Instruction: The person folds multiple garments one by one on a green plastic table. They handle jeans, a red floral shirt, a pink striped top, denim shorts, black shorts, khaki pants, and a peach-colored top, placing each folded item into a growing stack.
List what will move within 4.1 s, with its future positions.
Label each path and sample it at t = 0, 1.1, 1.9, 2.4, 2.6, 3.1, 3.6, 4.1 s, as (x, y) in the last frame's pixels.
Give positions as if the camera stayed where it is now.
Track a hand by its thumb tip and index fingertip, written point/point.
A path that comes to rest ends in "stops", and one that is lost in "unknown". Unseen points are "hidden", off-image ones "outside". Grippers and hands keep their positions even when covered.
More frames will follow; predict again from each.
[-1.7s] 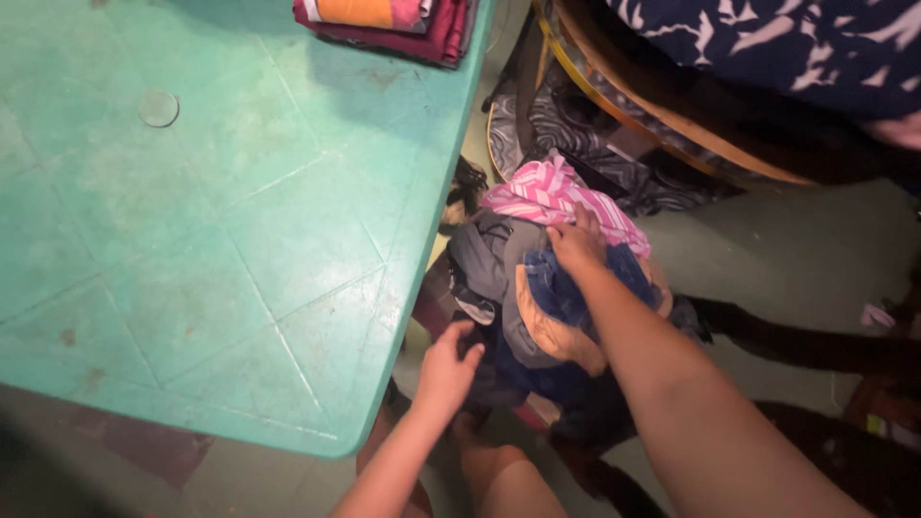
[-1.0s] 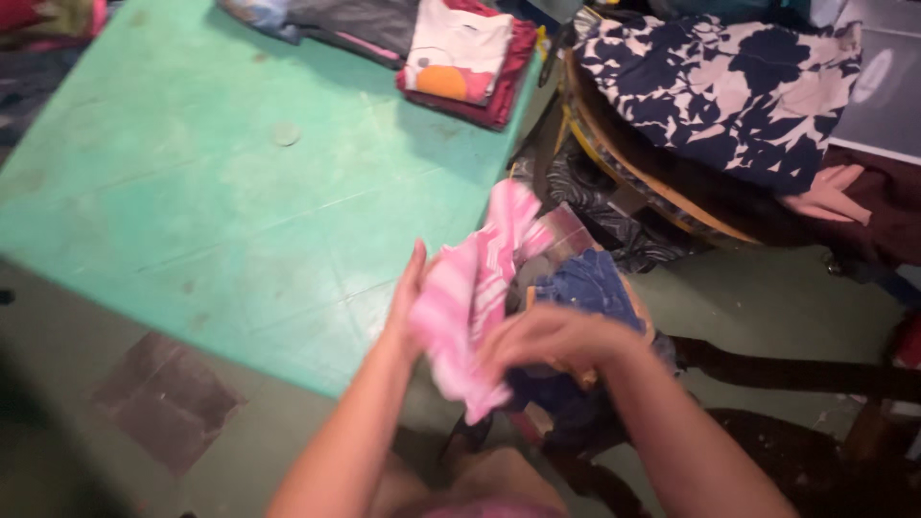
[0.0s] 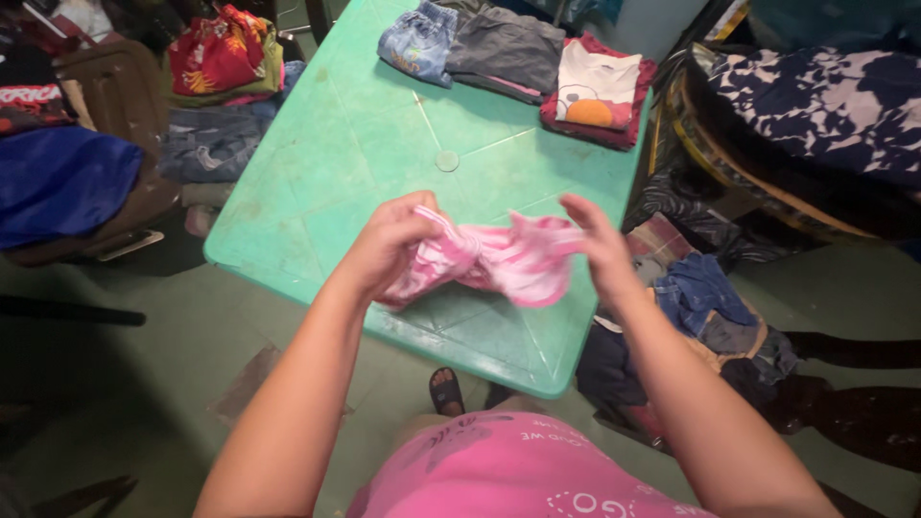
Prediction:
pink and white striped shorts: (482, 259) (469, 263) (472, 129) (416, 200) (416, 188) (445, 235) (454, 204) (438, 192)
left hand: (436, 221)/(430, 220) (339, 190)/(316, 190) (400, 144)/(433, 145) (437, 164)/(442, 165) (442, 161)/(450, 162) (391, 206)/(394, 214) (376, 184)/(359, 195) (352, 164)/(359, 156)
right hand: (570, 235)/(567, 195) (619, 229)/(619, 225) (522, 167)/(521, 143) (508, 199)/(496, 196) (497, 207)/(484, 212) (495, 173)/(487, 175) (535, 185)/(543, 200) (571, 169)/(567, 171)

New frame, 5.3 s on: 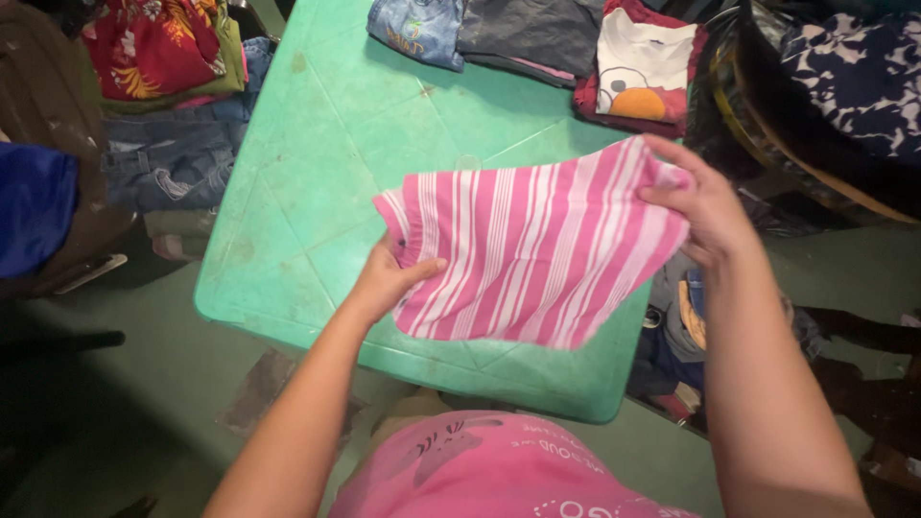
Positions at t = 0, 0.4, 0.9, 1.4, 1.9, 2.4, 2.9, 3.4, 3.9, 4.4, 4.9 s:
pink and white striped shorts: (525, 252) (468, 241) (507, 227) (517, 246) (448, 216) (257, 147) (145, 13) (163, 7) stops
left hand: (440, 266)/(424, 226) (422, 276)/(384, 231) (498, 279)/(503, 227) (507, 239)/(494, 235) (422, 225)/(441, 215) (163, 158)/(169, 152) (79, 49)/(11, 32) (138, 102)/(96, 55) (394, 291)/(395, 260) (594, 393)/(597, 367) (669, 325)/(668, 302)
right hand: (646, 200)/(646, 148) (456, 271)/(471, 225) (555, 250)/(522, 248) (522, 274)/(527, 277) (519, 244)/(444, 256) (236, 87)/(237, 92) outside (238, 56)/(261, 39) (504, 270)/(501, 261) (664, 389)/(652, 380) (732, 338)/(728, 332)

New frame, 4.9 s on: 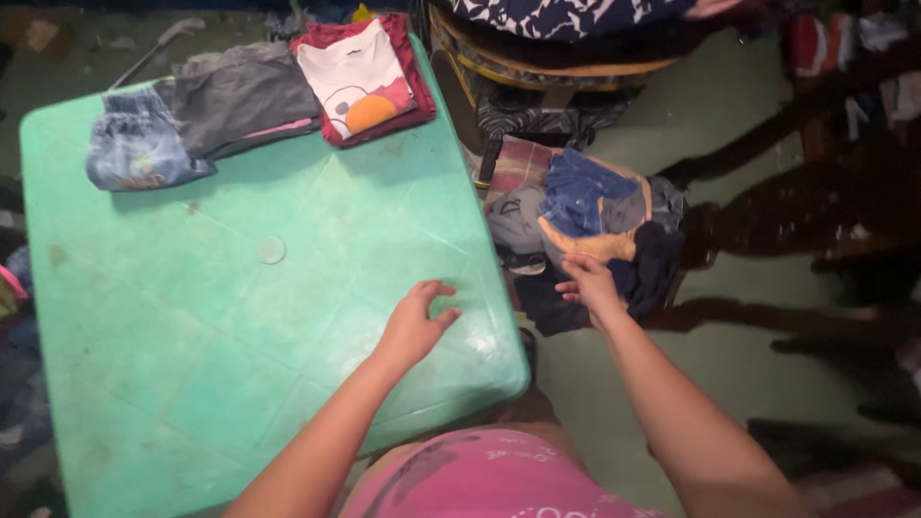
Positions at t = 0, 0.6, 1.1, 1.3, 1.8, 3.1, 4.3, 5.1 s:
blue denim shorts: (583, 194) (585, 199) (520, 161) (477, 125) (356, 261) (266, 362) (384, 345) (377, 348)
left hand: (456, 311)/(449, 290) (509, 285)/(495, 273) (600, 194)/(533, 159) (478, 218)/(452, 203) (347, 392)/(327, 363) (189, 417)/(188, 390) (334, 417)/(270, 350) (334, 421)/(276, 352)
right hand: (567, 265)/(565, 260) (576, 214)/(580, 210) (596, 79)/(578, 73) (567, 34)/outside (329, 190)/(308, 173) (287, 317)/(287, 291) (365, 244)/(379, 244) (352, 341)/(337, 294)

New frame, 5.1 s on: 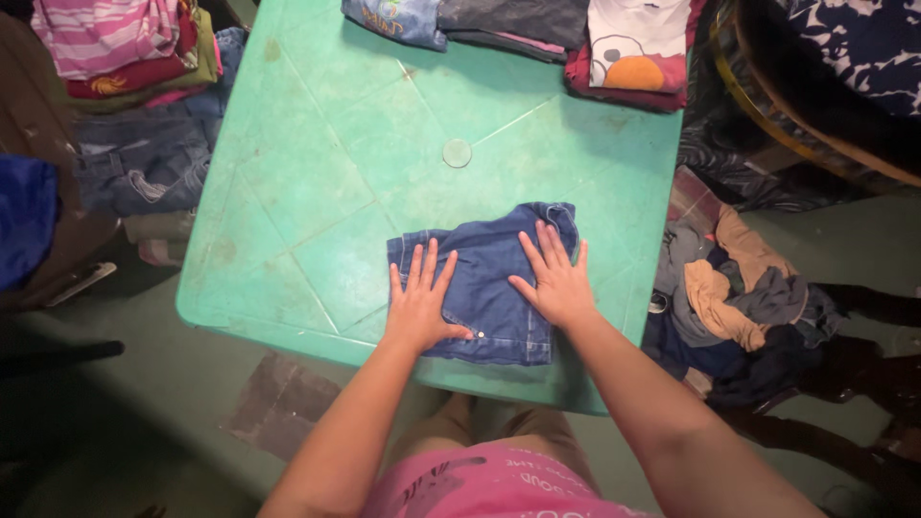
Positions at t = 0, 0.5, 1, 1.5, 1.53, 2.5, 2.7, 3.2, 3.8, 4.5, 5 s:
blue denim shorts: (486, 288) (484, 288) (547, 278) (555, 269) (550, 265) (518, 286) (517, 281) (462, 215) (219, 185) (119, 123) (123, 3)
left hand: (467, 341)/(450, 252) (438, 298)/(388, 285) (576, 300)/(563, 288) (535, 264)/(520, 233) (533, 267)/(518, 238) (510, 286)/(476, 275) (501, 275)/(419, 281) (348, 266)/(347, 245) outside/(67, 173) outside (61, 4)/outside
right hand: (512, 280)/(525, 230) (480, 315)/(496, 261) (611, 261)/(575, 256) (630, 254)/(616, 230) (635, 255)/(616, 231) (578, 281)/(613, 272) (581, 280)/(563, 291) (532, 193)/(504, 200) (202, 130)/(193, 148) (68, 66)/(69, 64) outside

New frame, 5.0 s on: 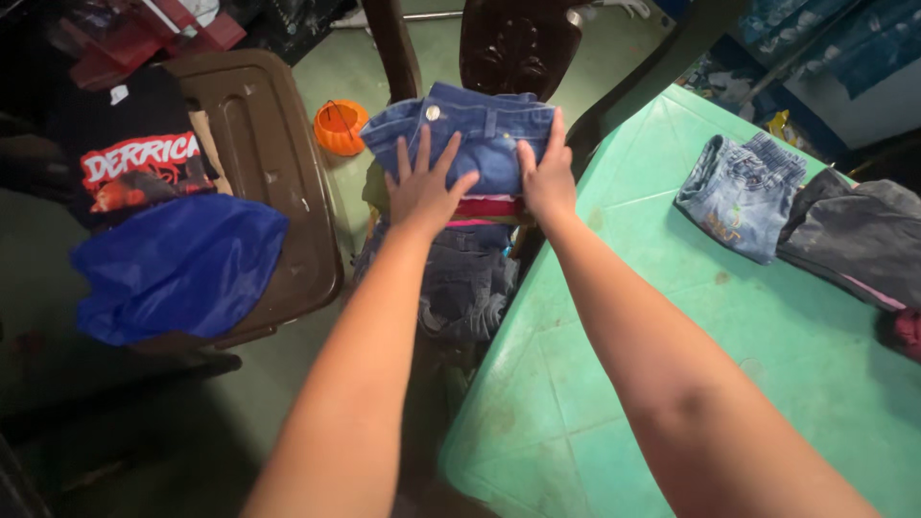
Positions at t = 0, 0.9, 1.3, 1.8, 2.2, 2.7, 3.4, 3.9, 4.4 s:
left hand: (477, 175)/(455, 127) (533, 266)/(522, 215) outside outside outside outside outside outside outside
right hand: (521, 152)/(563, 116) (580, 305)/(605, 273) outside outside outside outside outside outside outside

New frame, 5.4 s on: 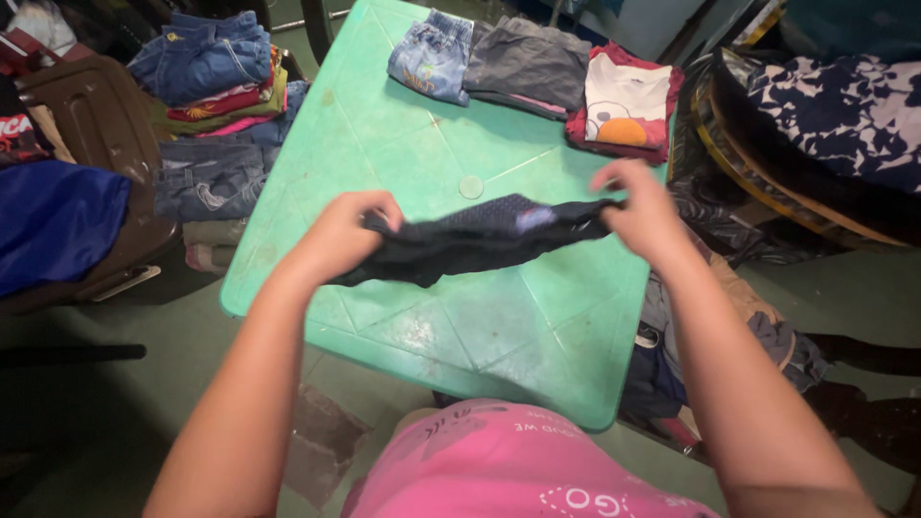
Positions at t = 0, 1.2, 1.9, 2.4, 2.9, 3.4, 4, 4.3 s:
black dotted shorts: (475, 242) (524, 232) (548, 260) (513, 261) (504, 263) (550, 288) (534, 276) (563, 270)
left hand: (376, 238)/(388, 230) (381, 224)/(375, 227) (426, 213)/(416, 203) (484, 235)/(482, 231) (513, 248)/(513, 228) (491, 307)/(481, 270) (473, 312)/(438, 262) (570, 296)/(533, 244)
right hand: (607, 212)/(600, 184) (635, 196)/(632, 181) (628, 173)/(622, 169) (506, 344)/(494, 315) (504, 284)/(500, 267) (620, 250)/(613, 245) (493, 306)/(503, 265) (609, 275)/(571, 279)

